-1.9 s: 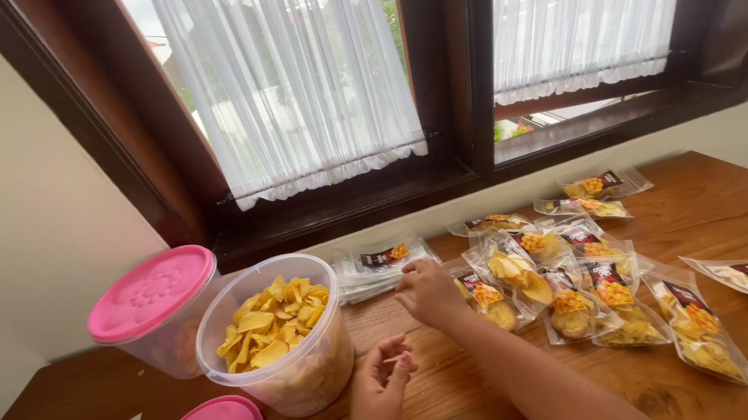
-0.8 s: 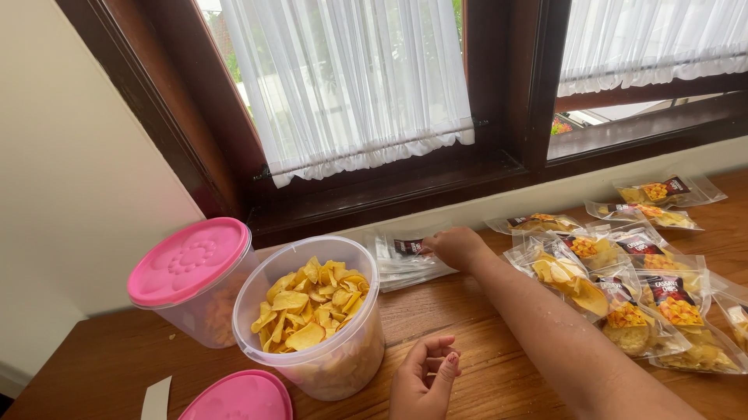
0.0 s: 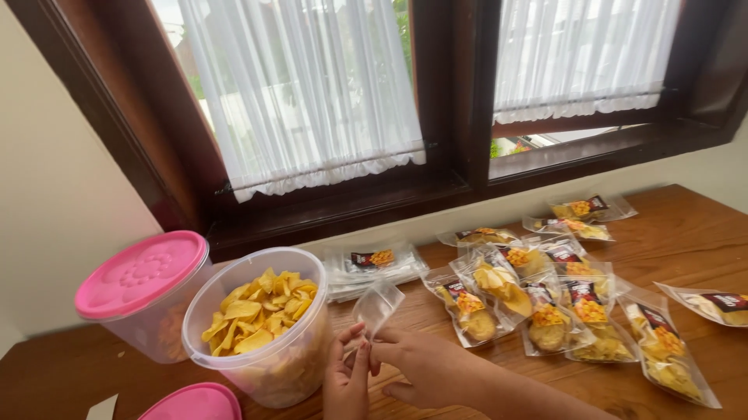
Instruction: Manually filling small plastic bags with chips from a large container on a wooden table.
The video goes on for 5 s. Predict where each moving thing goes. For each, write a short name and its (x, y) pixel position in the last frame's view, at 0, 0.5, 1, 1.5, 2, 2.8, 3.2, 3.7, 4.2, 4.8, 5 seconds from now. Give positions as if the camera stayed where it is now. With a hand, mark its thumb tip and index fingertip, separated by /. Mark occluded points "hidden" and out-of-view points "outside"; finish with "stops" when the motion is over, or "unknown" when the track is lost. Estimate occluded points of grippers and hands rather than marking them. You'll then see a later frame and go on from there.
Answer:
clear plastic zip bag with chips label: (374, 312) (418, 344) (404, 365) (386, 330) (395, 331) (374, 346) (376, 339) (376, 346) (381, 335) (381, 342) (390, 340)
left hand: (365, 344)/(362, 326) (393, 353)/(400, 361) (396, 349)/(395, 333) (425, 369)/(411, 372) (420, 367)/(406, 377) (425, 372)/(407, 387) (403, 377)/(401, 390) (400, 371)/(392, 383) (387, 369)/(387, 385) (420, 366)/(418, 388) (399, 352)/(402, 332)
right hand: (389, 392)/(376, 376) (409, 397)/(417, 390) (436, 357)/(435, 351) (414, 378)/(399, 336) (412, 377)/(400, 333) (413, 369)/(400, 341) (413, 372)/(425, 380) (409, 370)/(426, 383) (422, 353)/(433, 361) (419, 372)/(403, 336) (420, 358)/(400, 352)

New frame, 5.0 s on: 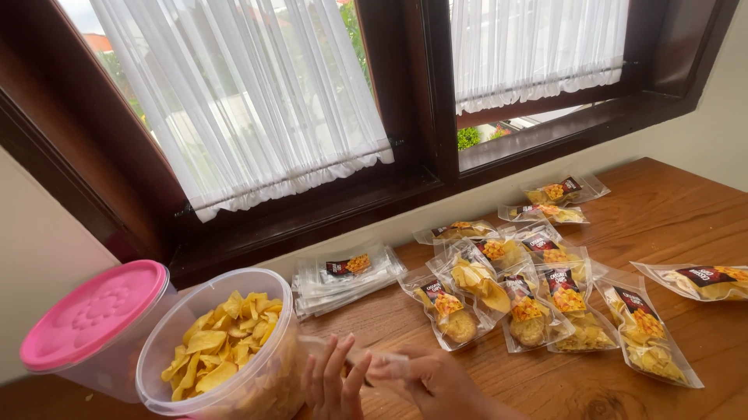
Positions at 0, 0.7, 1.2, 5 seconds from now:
clear plastic zip bag with chips label: (360, 364) (370, 381) (383, 375) (394, 413)
left hand: (367, 379)/(370, 356) (391, 403)/(371, 346) (370, 402)/(359, 342) (398, 392)/(387, 373)
right hand: (395, 379)/(371, 376) (389, 403)/(383, 363) (410, 396)/(399, 348) (235, 386)/(206, 367)

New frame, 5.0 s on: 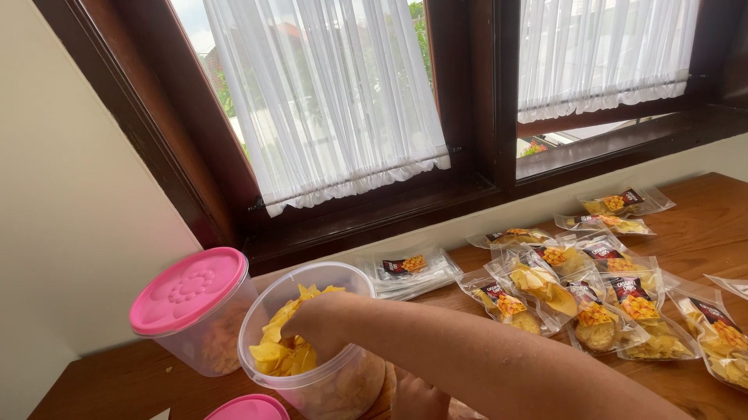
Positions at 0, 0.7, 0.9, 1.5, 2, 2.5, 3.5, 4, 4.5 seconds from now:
clear plastic zip bag with chips label: (458, 409) (460, 414) (461, 416) (452, 377) (432, 364) (428, 368) (425, 382) (428, 373) (429, 376)
handful of yellow chips: hidden hidden (299, 312) (329, 276) (442, 310) (433, 329) (417, 342) (426, 369) (428, 378)
left hand: (461, 390)/(450, 370) (486, 414)/(455, 356) (488, 419)/(453, 356) (485, 404)/(437, 337) (467, 378)/(406, 328) (467, 380)/(401, 331) (450, 375)/(402, 335) (461, 380)/(400, 327) (473, 389)/(407, 334)
right hand: (319, 366)/(289, 347) (329, 339)/(311, 331) (333, 342)/(312, 331) (326, 290)/(325, 266) (446, 315)/(435, 305) (444, 336)/(443, 319) (422, 360)/(418, 330) (425, 350)/(426, 320) (421, 309)/(441, 314)

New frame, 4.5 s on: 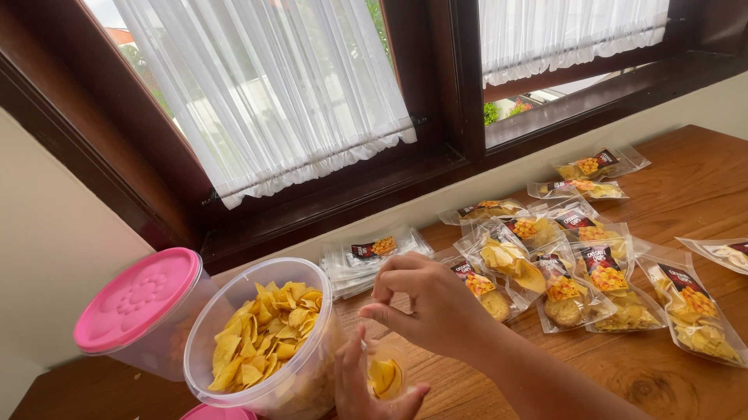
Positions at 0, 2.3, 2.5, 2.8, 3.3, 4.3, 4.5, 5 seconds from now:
clear plastic zip bag with chips label: (383, 373) hidden (411, 418) (410, 383) (385, 362) (376, 395) (368, 382) (396, 371)
handful of yellow chips: hidden hidden (235, 325) (251, 285) (381, 326) (376, 403) (371, 384) (394, 372)
right hand: (361, 311)/(385, 314) (246, 324)/(228, 327) (242, 315)/(225, 321) (248, 306)/(243, 286) (378, 347)/(380, 333) (364, 329)/(378, 329) (368, 324)/(368, 317) (338, 346)/(348, 351)

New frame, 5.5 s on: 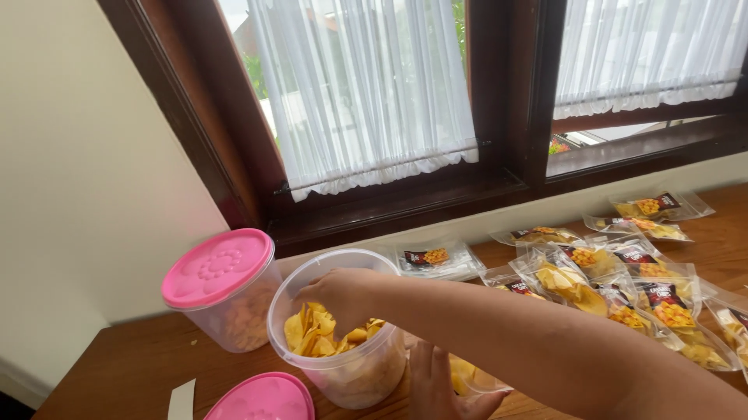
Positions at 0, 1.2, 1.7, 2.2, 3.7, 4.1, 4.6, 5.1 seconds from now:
clear plastic zip bag with chips label: (470, 376) (461, 392) (471, 375) (453, 353) (458, 352) (468, 355) stops
handful of yellow chips: hidden hidden (309, 309) (459, 309) (465, 341) (469, 354) (472, 353) (465, 353)
left hand: (506, 388)/(448, 329) (496, 385)/(455, 339) (506, 388)/(453, 331) (492, 368)/(426, 320) (489, 365)/(429, 316) (493, 368)/(443, 314) (502, 374)/(447, 317) (495, 377)/(438, 320)
right hand: (340, 344)/(293, 307) (315, 337)/(300, 347) (314, 328)/(307, 309) (464, 319)/(464, 308) (509, 358)/(462, 350) (510, 362)/(468, 348) (518, 353)/(484, 349) (506, 347)/(471, 347)

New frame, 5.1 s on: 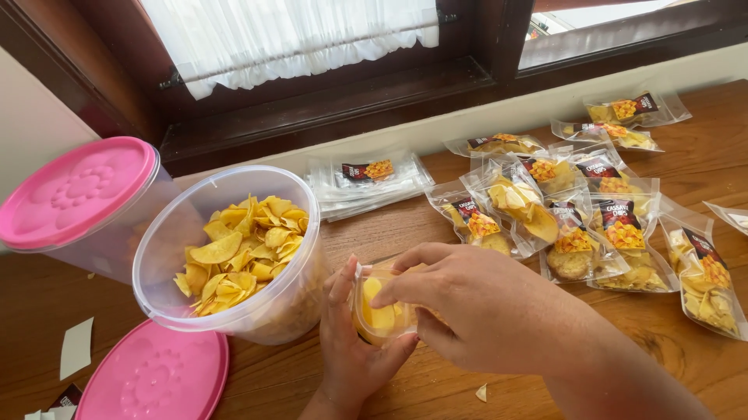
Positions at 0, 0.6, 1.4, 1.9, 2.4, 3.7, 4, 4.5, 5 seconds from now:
clear plastic zip bag with chips label: (382, 306) (377, 309) (348, 257) (403, 304) (418, 296) (411, 298) (422, 293) (424, 313) (423, 327)
handful of yellow chips: (381, 304) (375, 304) (348, 254) (399, 304) (418, 294) (410, 298) (421, 294) (423, 314) (423, 326)
left hand: (416, 329)/(350, 266) (410, 327)/(346, 266) (392, 325)/(308, 260) (452, 363)/(357, 274) (461, 378)/(364, 281) (398, 328)/(382, 268) (394, 311)/(397, 278) (429, 341)/(412, 291) (413, 329)/(415, 307)
right hand: (424, 308)/(381, 308) (406, 315)/(367, 318) (392, 254)/(383, 252) (431, 317)/(443, 307) (446, 307)/(451, 303) (460, 296)/(451, 298) (457, 304)/(454, 267) (455, 336)/(458, 274) (443, 320)/(481, 321)

